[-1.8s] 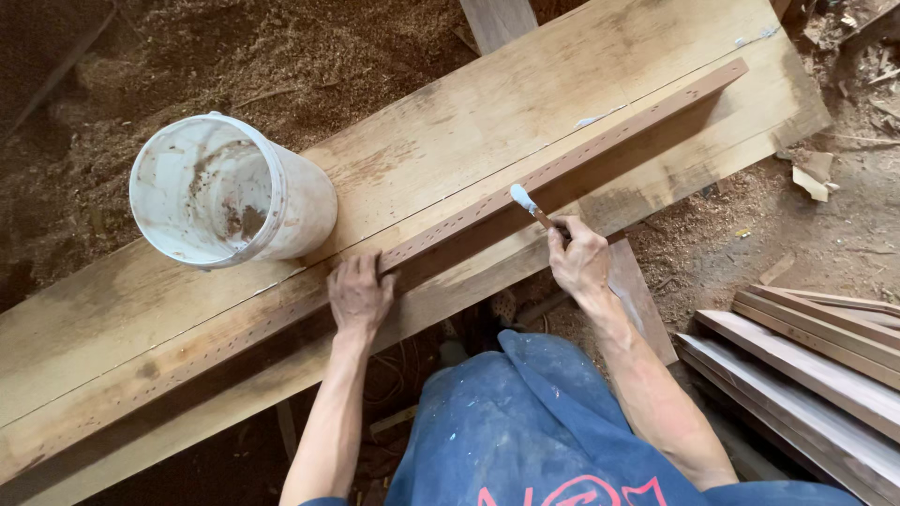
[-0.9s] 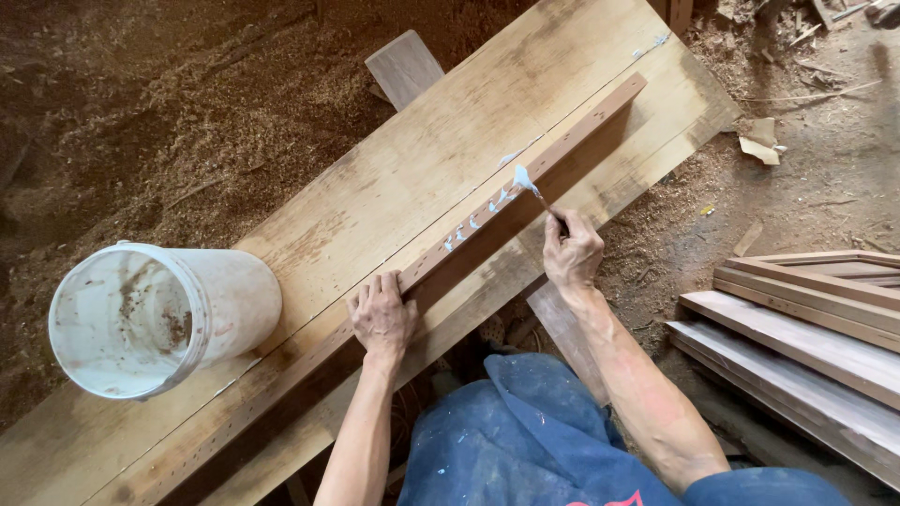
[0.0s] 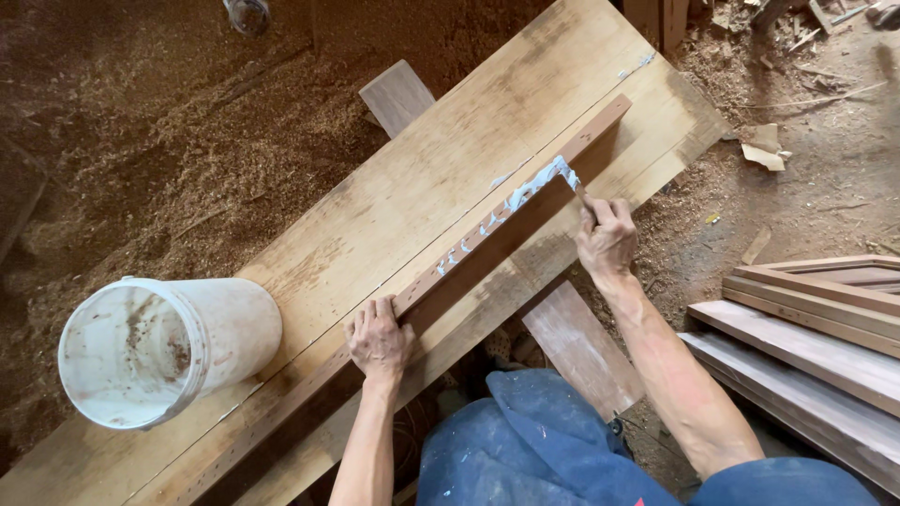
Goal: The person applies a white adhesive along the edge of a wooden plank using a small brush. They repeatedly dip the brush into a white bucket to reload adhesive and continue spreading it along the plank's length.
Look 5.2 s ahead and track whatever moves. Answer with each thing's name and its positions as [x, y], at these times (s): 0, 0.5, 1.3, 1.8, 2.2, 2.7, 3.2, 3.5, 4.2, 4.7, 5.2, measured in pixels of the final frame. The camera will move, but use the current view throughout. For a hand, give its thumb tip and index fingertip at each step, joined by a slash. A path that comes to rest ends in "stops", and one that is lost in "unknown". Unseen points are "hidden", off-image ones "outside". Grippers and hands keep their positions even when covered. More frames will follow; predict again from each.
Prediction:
small glue brush: [579, 191] [539, 231] [587, 183] [559, 216] [615, 159] [580, 185] [498, 267] [572, 221] [540, 246] [575, 203] [585, 202]
left hand: [404, 324]/[390, 300] [407, 327]/[393, 302] [387, 338]/[376, 313] [401, 327]/[378, 311] [395, 328]/[379, 307] [397, 328]/[377, 313] [408, 320]/[383, 310] [402, 344]/[387, 310] [394, 349]/[380, 316] [388, 349]/[378, 316] [393, 332]/[382, 311]
right hand: [586, 208]/[588, 202] [553, 241]/[547, 235] [600, 189]/[600, 185] [567, 225]/[565, 224] [619, 171]/[623, 167] [597, 189]/[595, 183] [510, 275]/[508, 264] [571, 228]/[579, 218] [542, 253]/[545, 244] [577, 213]/[578, 200] [596, 204]/[596, 197]

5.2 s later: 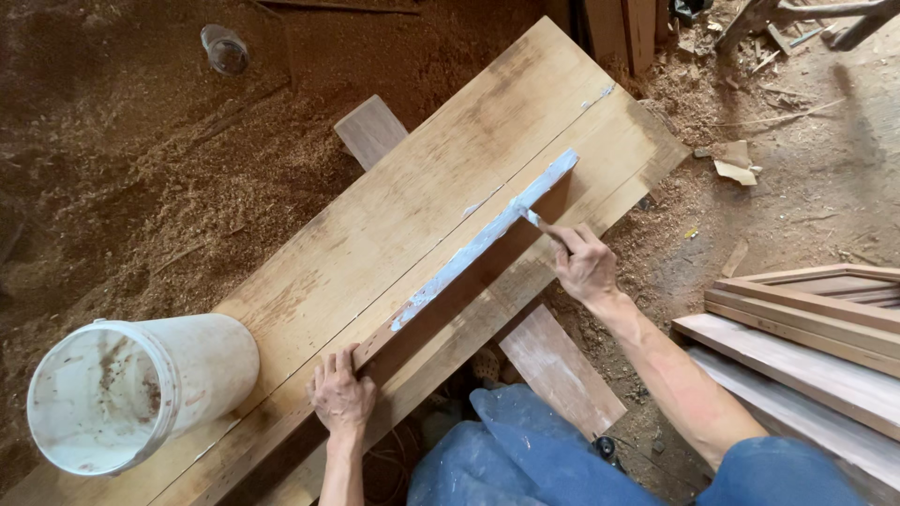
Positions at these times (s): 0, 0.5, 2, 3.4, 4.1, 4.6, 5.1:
small glue brush: [547, 229] [498, 282] [485, 222] [168, 384] [138, 441] [408, 361] [438, 323]
long narrow wooden plank: [287, 422] [297, 413] [297, 398] [254, 484] [254, 484] [256, 441] [264, 438]
left hand: [364, 365]/[352, 343] [369, 367]/[358, 344] [388, 354]/[365, 330] [152, 487]/outside outside [290, 444]/[259, 432] [294, 438]/[263, 428]
right hand: [557, 232]/[558, 224] [517, 280]/[511, 268] [495, 242]/[492, 227] [164, 384]/[190, 378] [144, 443]/[153, 430] [413, 376]/[410, 358] [447, 334]/[446, 319]

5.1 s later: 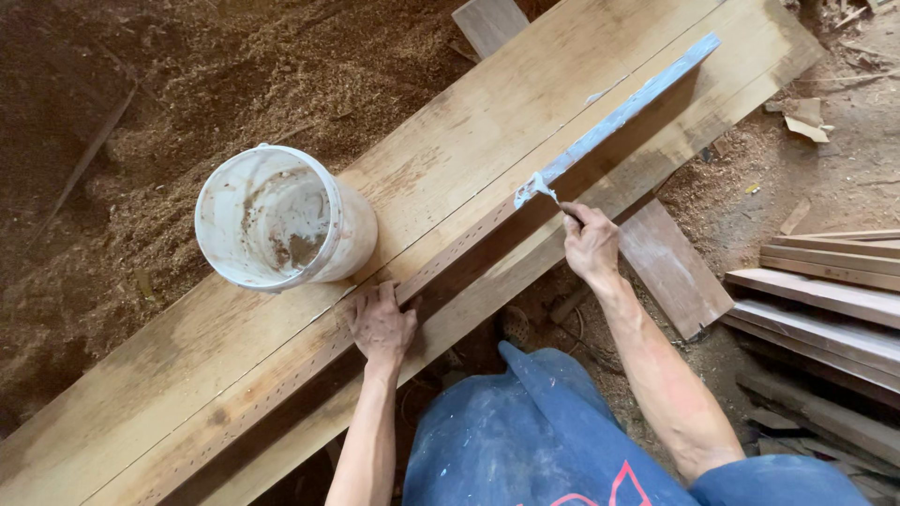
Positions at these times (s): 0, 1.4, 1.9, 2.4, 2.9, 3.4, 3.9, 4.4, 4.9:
small glue brush: [562, 207] [550, 220] [483, 267] [627, 156] [541, 226] [642, 128] [512, 237] [495, 272] [494, 247]
long narrow wooden plank: [368, 313] [370, 316] [368, 315] [379, 309] [384, 315] [395, 311] [398, 313] [385, 309] [366, 310]
left hand: [419, 299]/[393, 286] [407, 309]/[384, 292] [410, 304]/[387, 295] [422, 298]/[397, 286] [425, 303]/[403, 291] [412, 316]/[403, 294] [410, 320]/[404, 297] [411, 322]/[396, 294] [377, 329]/[356, 308]
right hand: [572, 216]/[570, 203] [550, 227]/[551, 215] [494, 274]/[487, 262] [629, 172]/[630, 155] [546, 231]/[540, 218] [642, 125]/[645, 126] [518, 238]/[515, 237] [507, 285]/[499, 269] [508, 261]/[496, 243]

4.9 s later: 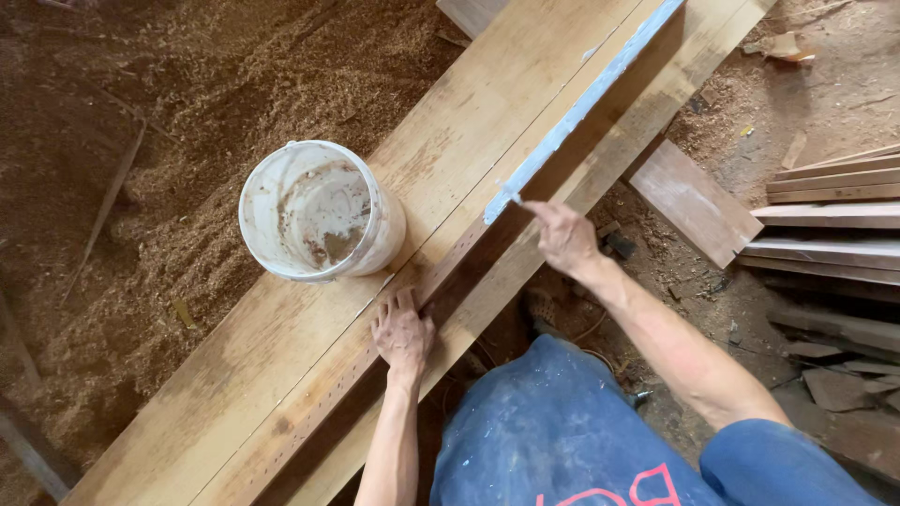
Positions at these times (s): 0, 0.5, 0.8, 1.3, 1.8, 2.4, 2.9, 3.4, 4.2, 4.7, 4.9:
small glue brush: [529, 207] [550, 206] [500, 254] [491, 289] [445, 305] [424, 306] [478, 271] [488, 266] [443, 313] [354, 183] [361, 191]
long narrow wooden plank: [411, 298] [416, 304] [422, 301] [420, 305] [401, 313] [382, 316] [398, 308] [412, 303] [403, 314] [388, 335] [391, 337]
left hand: [431, 306]/[407, 290] [436, 312]/[415, 293] [440, 311]/[417, 293] [437, 320]/[416, 296] [417, 329]/[397, 305] [379, 348]/[361, 326] [390, 343]/[370, 329] [395, 343]/[377, 330] [393, 355]/[374, 336] [386, 365]/[368, 354] [376, 370]/[369, 356]
right hand: [544, 217]/[529, 204] [556, 215]/[549, 200] [513, 272]/[502, 256] [502, 284]/[493, 268] [466, 320]/[447, 305] [453, 303]/[433, 285] [479, 272]/[477, 278] [505, 278]/[492, 260] [461, 313]/[443, 306] [332, 204]/[335, 202] [352, 222]/[352, 217]

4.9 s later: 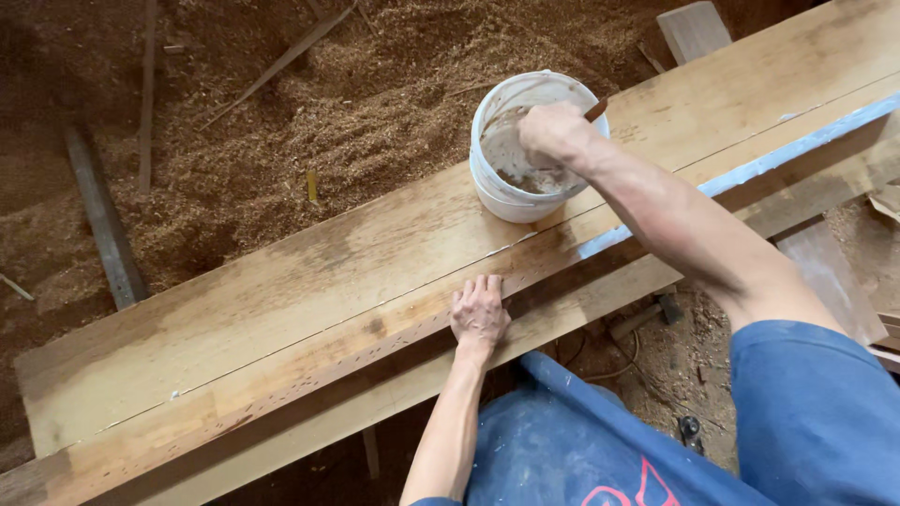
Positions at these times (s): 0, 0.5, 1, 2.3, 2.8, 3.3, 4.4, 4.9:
small glue brush: [570, 129] [650, 243] [668, 244] [655, 242] [715, 221] [604, 268] [600, 269] [655, 258]
long narrow wooden plank: [523, 277] [543, 251] [559, 254] [565, 249] [554, 257] [546, 264] [557, 269] [547, 265]
left hand: [494, 302]/[496, 286] [485, 300]/[471, 278] [553, 282]/[532, 263] [554, 276]/[537, 255] [513, 301]/[501, 277] [509, 299]/[496, 277] [498, 307]/[507, 284] [517, 301]/[504, 281]
right hand: [545, 155]/[542, 151] [662, 254]/[652, 242] [672, 250]/[672, 242] [661, 251]/[657, 243] [712, 233]/[715, 222] [613, 281]/[608, 268] [606, 275]/[599, 265] [654, 271]/[658, 254]

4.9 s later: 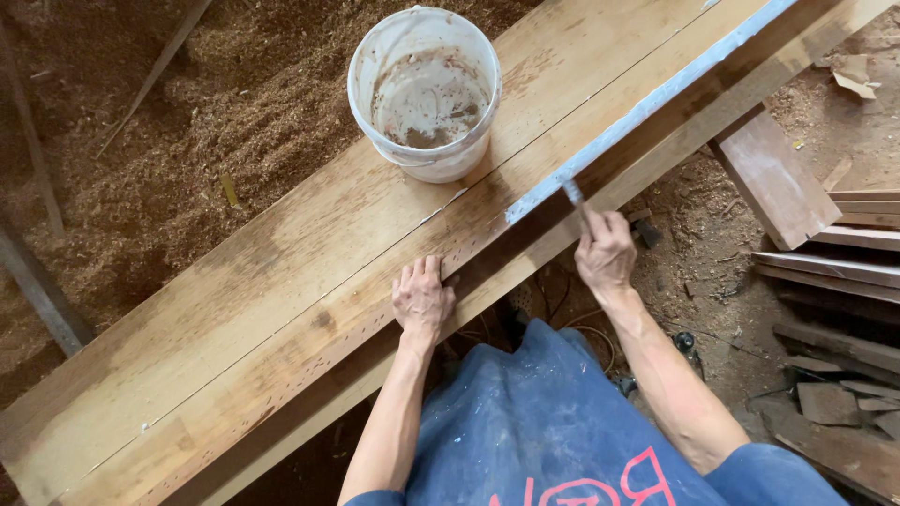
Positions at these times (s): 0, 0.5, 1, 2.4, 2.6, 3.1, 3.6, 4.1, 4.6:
small glue brush: [582, 209] [515, 161] [466, 68] [565, 231] [564, 229] [567, 216] [527, 260] [576, 203] [479, 287]
long narrow wooden plank: [478, 236] [482, 245] [488, 244] [486, 245] [488, 245] [504, 238] [506, 245] [487, 243] [474, 254]
left hand: [455, 279]/[438, 261] [451, 289]/[433, 276] [446, 291]/[439, 276] [410, 320]/[392, 307] [408, 318]/[393, 308] [423, 323]/[405, 309] [424, 321]/[407, 308] [379, 350]/[366, 327] [378, 353]/[366, 328]
right hand: [583, 222]/[584, 205] [536, 169]/[518, 159] [450, 93]/[449, 93] [567, 241]/[566, 228] [566, 242]/[564, 227] [582, 219]/[571, 211] [529, 277]/[526, 262] [581, 213]/[574, 199] [487, 298]/[481, 286]

